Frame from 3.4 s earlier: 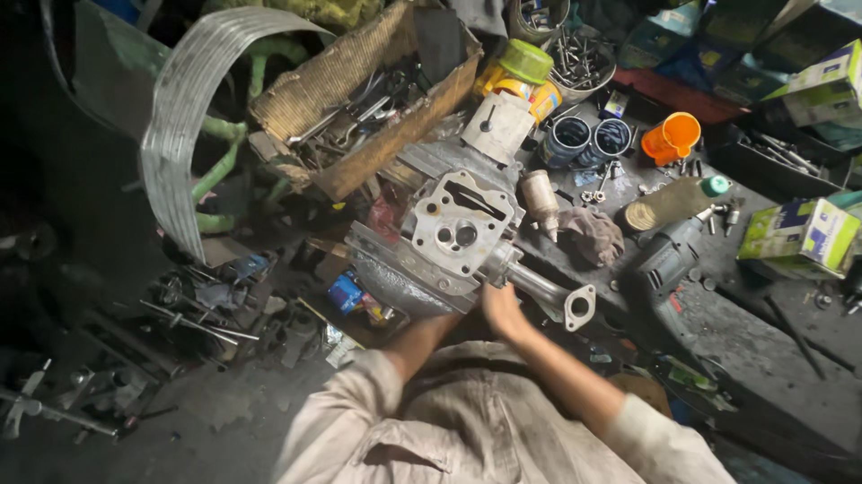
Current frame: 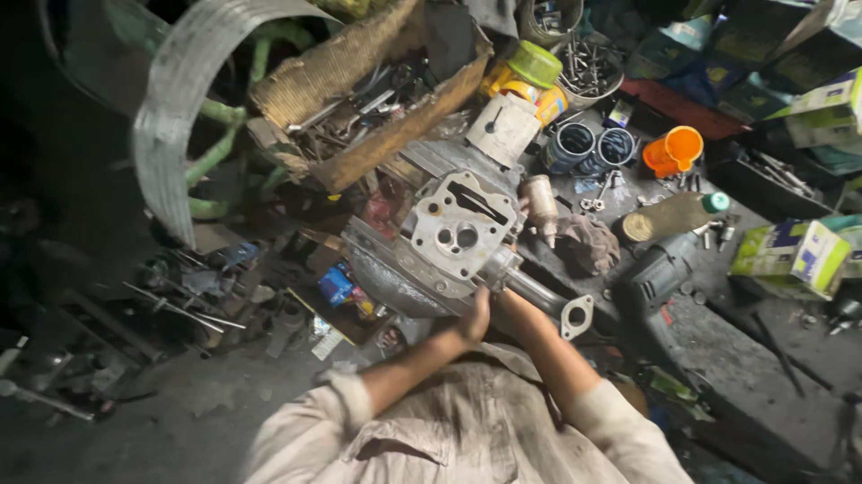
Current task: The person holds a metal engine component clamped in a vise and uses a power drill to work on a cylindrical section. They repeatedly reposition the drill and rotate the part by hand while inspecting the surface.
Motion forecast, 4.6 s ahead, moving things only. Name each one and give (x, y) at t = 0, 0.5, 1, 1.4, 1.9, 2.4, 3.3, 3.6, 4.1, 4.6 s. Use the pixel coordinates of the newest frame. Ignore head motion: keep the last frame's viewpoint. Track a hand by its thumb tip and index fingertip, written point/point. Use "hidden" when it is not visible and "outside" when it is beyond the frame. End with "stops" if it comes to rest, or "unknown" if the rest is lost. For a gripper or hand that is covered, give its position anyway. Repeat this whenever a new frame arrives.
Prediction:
right hand: (496, 238)/(485, 232) (503, 229)/(513, 212) (510, 238)/(495, 230) (494, 238)/(486, 227) (488, 232)/(480, 225) (484, 246)/(474, 237) (496, 228)/(486, 212) (483, 271)/(481, 256) (498, 253)/(532, 222) (508, 246)/(543, 215)

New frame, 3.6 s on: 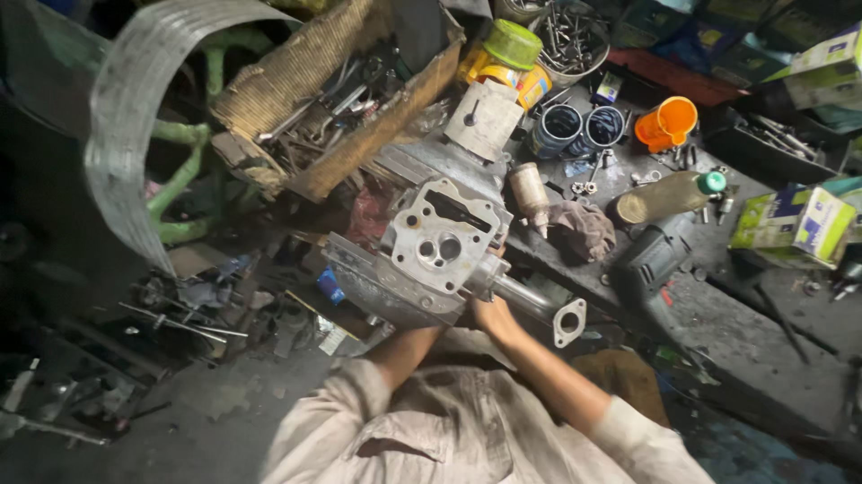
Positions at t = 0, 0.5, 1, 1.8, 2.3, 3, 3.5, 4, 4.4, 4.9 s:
right hand: (474, 257)/(471, 242) (486, 240)/(520, 204) (498, 230)/(532, 194) (498, 272)/(520, 234) (494, 279)/(514, 243) (501, 232)/(539, 195) (501, 234)/(533, 203) (487, 250)/(508, 226) (509, 220)/(534, 193) (501, 291)/(468, 256)

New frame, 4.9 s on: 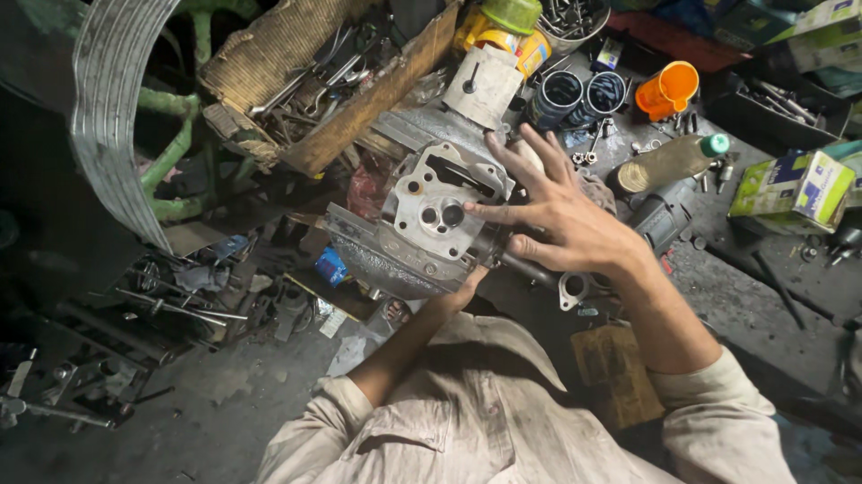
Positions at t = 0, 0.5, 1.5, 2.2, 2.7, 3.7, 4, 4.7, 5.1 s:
left hand: (489, 259)/(484, 243) (477, 260)/(469, 249) (472, 244)/(465, 235) (464, 240)/(454, 232) (466, 244)/(457, 234) (483, 248)/(472, 235) (459, 229)/(448, 219) (483, 260)/(472, 245) (475, 257)/(472, 240)
right hand: (506, 249)/(471, 216) (492, 248)/(455, 204) (487, 228)/(479, 226) (475, 232)/(463, 230) (473, 229)/(465, 217) (471, 203)/(502, 158) (476, 241)/(469, 231) (481, 186)/(519, 156) (479, 216)/(518, 176)

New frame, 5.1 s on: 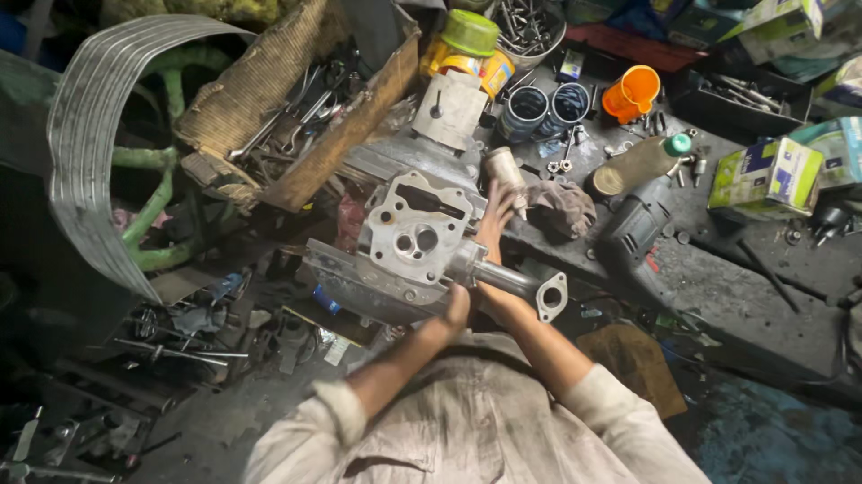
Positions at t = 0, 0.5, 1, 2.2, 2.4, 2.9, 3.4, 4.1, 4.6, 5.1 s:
grey power drill: (633, 230) (633, 230) (633, 230) (633, 230) (633, 230) (633, 230) (662, 217) (565, 330) (519, 307) (497, 285)
left hand: (459, 274)/(456, 257) (448, 300)/(463, 295) (455, 306)/(469, 303) (452, 343)/(466, 341) (446, 354)/(457, 352) (495, 312)/(505, 310) (602, 323)/(607, 319) (628, 325)/(596, 305) (547, 301)/(524, 288) (507, 275)/(492, 269)
right hand: (455, 235)/(489, 193) (501, 196)/(544, 153) (507, 179)/(518, 155) (469, 286)/(470, 270) (480, 300)/(481, 281) (636, 267)/(701, 249) (696, 278)/(721, 237) (635, 370)/(614, 343) (556, 323)/(541, 325) (526, 307)/(516, 311)

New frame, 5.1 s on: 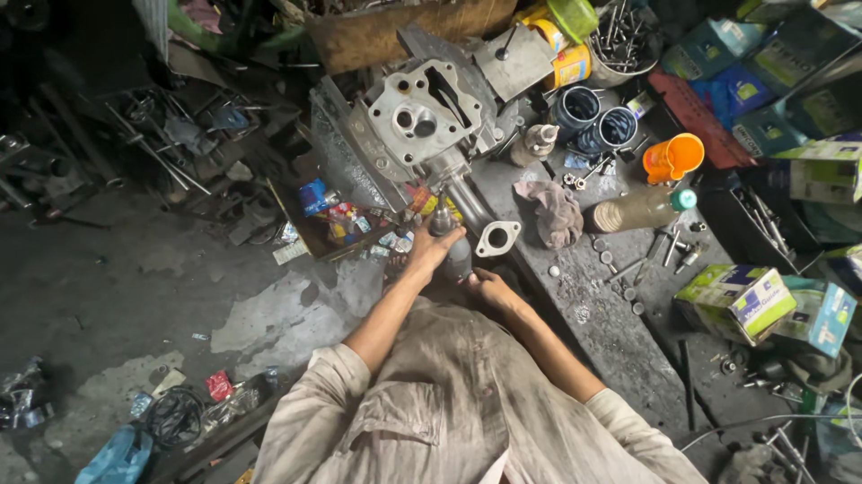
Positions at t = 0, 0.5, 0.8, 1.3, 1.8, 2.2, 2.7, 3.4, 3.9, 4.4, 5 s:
left hand: (465, 229)/(456, 219) (466, 225)/(458, 215) (469, 225)/(460, 218) (467, 213)/(462, 219) (469, 209)/(466, 216) (469, 210)/(464, 197) (447, 192)/(443, 184) (445, 198)/(431, 178) (440, 200)/(426, 181) (439, 198)/(429, 185) (439, 197)/(424, 179)
right hand: (465, 273)/(454, 274) (459, 272)/(465, 258) (455, 275)/(468, 263) (463, 274)/(455, 268) (467, 272)/(461, 263) (466, 280)/(462, 265) (469, 287)/(464, 273) (474, 288)/(468, 267) (473, 289)/(470, 263) stops

